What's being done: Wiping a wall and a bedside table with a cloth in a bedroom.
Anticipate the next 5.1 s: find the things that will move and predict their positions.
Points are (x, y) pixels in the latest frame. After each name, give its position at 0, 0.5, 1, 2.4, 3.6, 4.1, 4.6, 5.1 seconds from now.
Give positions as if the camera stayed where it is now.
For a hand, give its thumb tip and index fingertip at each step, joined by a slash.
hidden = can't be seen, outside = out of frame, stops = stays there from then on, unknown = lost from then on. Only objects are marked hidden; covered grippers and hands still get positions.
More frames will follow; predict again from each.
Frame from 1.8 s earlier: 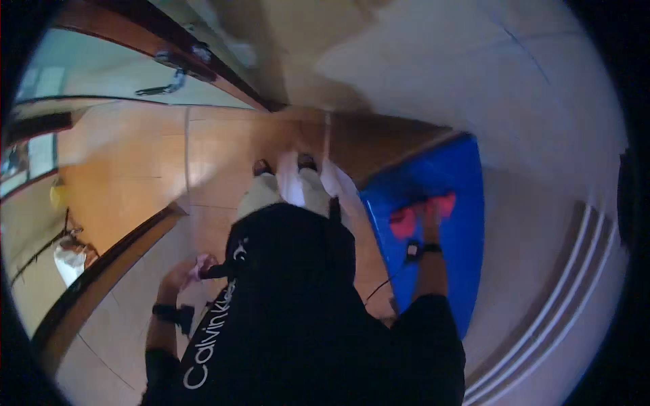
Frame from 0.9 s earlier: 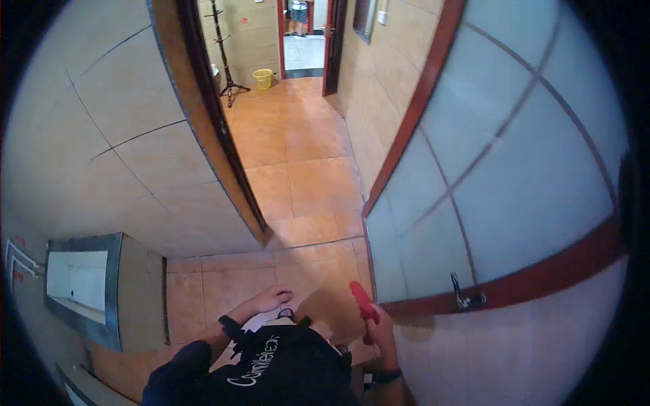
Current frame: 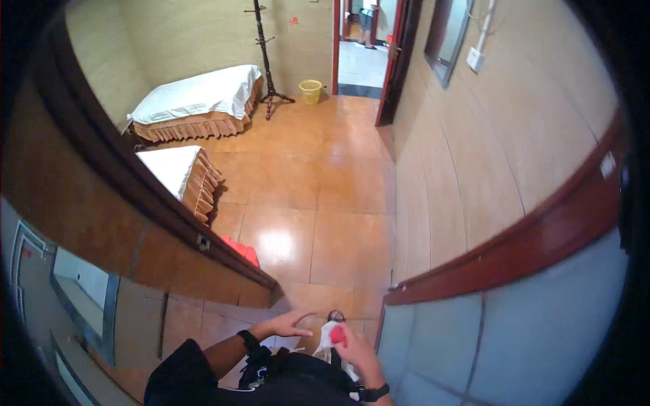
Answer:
red cloth: (338, 335) (312, 224) (288, 145) (181, 101) (122, 112) (129, 119) (128, 121) (125, 126)
left hand: (309, 336)/(314, 319) (299, 223)/(302, 216) (270, 155)/(269, 151) (174, 104)/(173, 107) (127, 110)/(126, 112) (133, 117)/(132, 120) (132, 118)/(130, 121) (128, 122)/(126, 126)
right hand: (340, 344)/(340, 328) (327, 240)/(322, 218) (305, 143)/(299, 137) (190, 97)/(187, 99) (119, 108)/(118, 111) (127, 117)/(126, 120) (126, 121)/(124, 123) (124, 125)/(122, 127)

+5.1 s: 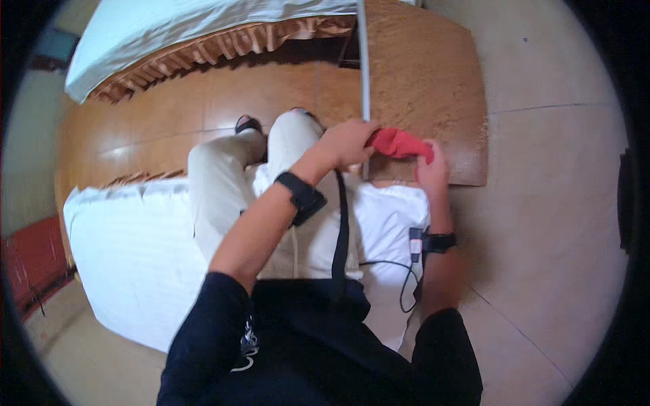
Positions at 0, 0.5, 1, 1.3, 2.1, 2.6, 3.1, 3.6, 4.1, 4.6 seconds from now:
red cloth: (400, 143) (411, 144) (401, 123) (396, 116) (397, 117) (404, 130) (390, 110) (386, 108) (384, 122) (390, 142)
left hand: (373, 151)/(377, 132) (387, 134)/(392, 119) (378, 125)/(385, 101) (371, 137)/(381, 109) (386, 128)/(381, 111) (384, 142)/(384, 128) (363, 107)/(367, 113) (349, 123)/(364, 117) (360, 125)/(364, 106) (356, 156)/(368, 129)
right hand: (422, 155)/(425, 142) (425, 167)/(435, 155) (407, 140)/(421, 130) (411, 132)/(420, 128) (383, 139)/(395, 117) (389, 151)/(400, 127) (378, 129)/(389, 100) (381, 136)/(383, 101) (372, 152)/(372, 116) (366, 162)/(377, 130)

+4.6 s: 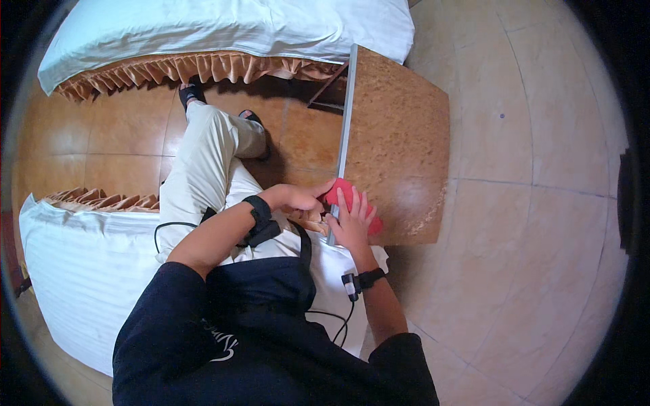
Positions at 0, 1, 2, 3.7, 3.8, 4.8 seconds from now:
red cloth: (351, 200) (345, 169) (341, 184) hidden hidden hidden
left hand: (319, 213)/(331, 185) (289, 177)/(294, 160) (285, 180)/(292, 166) stops
right hand: (328, 217)/(341, 189) (334, 191)/(337, 166) (339, 210)/(337, 182) unknown

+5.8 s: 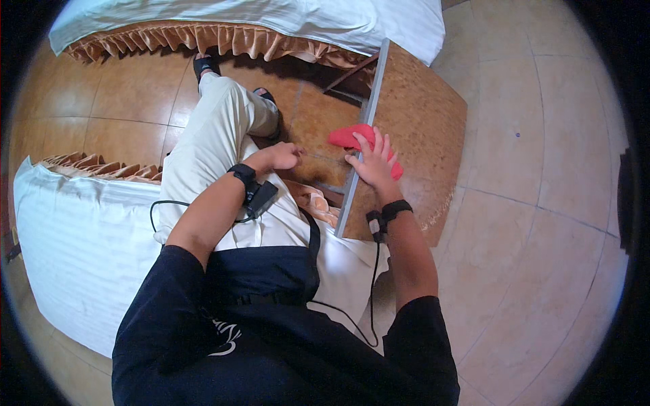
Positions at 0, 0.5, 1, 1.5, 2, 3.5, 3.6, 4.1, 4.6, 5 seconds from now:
red cloth: (366, 140) (369, 124) (377, 110) (362, 151) (357, 148) (385, 168) (379, 164) (392, 172) stops
left hand: (298, 163)/(304, 154) (299, 164)/(303, 155) (302, 167)/(306, 158) (341, 149)/(346, 140) (353, 158)/(357, 147) (358, 142)/(358, 123) (354, 139)/(354, 123) (358, 137)/(358, 129) (345, 140)/(341, 123) (350, 137)/(342, 116)
right hand: (346, 159)/(357, 134) (352, 144)/(362, 119) (360, 127)/(370, 103) (351, 162)/(352, 142) (361, 152)/(361, 143) (401, 204)/(412, 199) (393, 200)/(403, 194) (362, 148)/(374, 132) (365, 143)/(370, 139) (357, 147)/(362, 143)

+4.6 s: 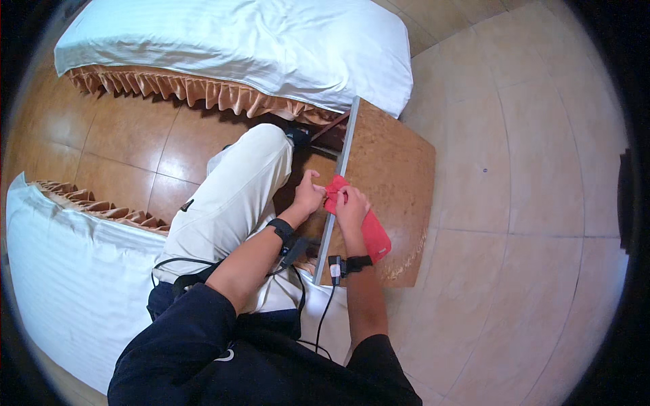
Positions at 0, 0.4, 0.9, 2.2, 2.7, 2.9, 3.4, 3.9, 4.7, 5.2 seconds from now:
red cloth: (364, 218) (360, 219) (355, 213) (416, 220) (409, 195) (408, 204) (399, 213) (450, 205) (364, 242) (372, 233)
left hand: (321, 192)/(316, 176) (324, 189)/(317, 171) (340, 207)/(340, 186) (369, 208)/(379, 201) (355, 153)/(354, 154) (352, 162)/(357, 153) (363, 136)/(366, 133) (414, 166)/(429, 163) (308, 250)/(319, 246) (362, 193)/(359, 189)
right hand: (339, 194)/(342, 190) (331, 198)/(335, 194) (368, 193)/(366, 189) (504, 206)/(506, 197) (492, 213)/(494, 207) (490, 221)/(492, 216) (472, 248)/(473, 243) (489, 247)/(490, 243) (383, 312)/(386, 308) (407, 271)/(408, 272)

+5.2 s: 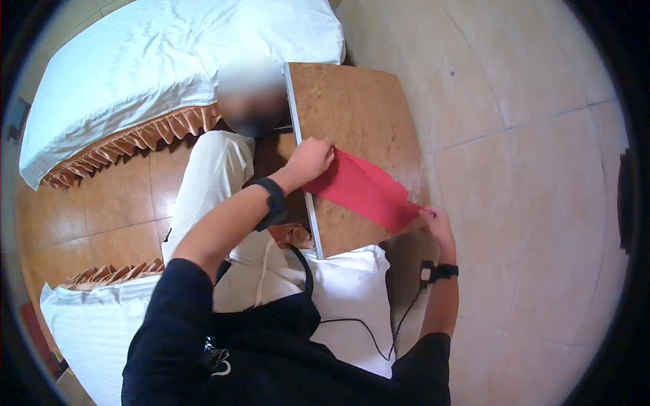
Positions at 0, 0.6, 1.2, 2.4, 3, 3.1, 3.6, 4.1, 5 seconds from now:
red cloth: (364, 190) (359, 189) (360, 186) (356, 188) (353, 195) (352, 195) (350, 196) (353, 182) (355, 181)
left hand: (330, 155)/(328, 152) (321, 166)/(317, 156) (320, 193)/(335, 178) (338, 196)/(350, 179) (333, 214)/(346, 195) (333, 214)/(346, 194) (338, 195)/(346, 173) (344, 181)/(350, 160) (344, 186)/(346, 164)
right hand: (420, 214)/(421, 215) (399, 196)/(411, 189) (375, 204)/(385, 187) (364, 196)/(374, 179) (360, 205)/(370, 184) (359, 206)/(369, 185) (357, 200)/(367, 180) (363, 182)/(370, 163) (361, 184)/(370, 166)

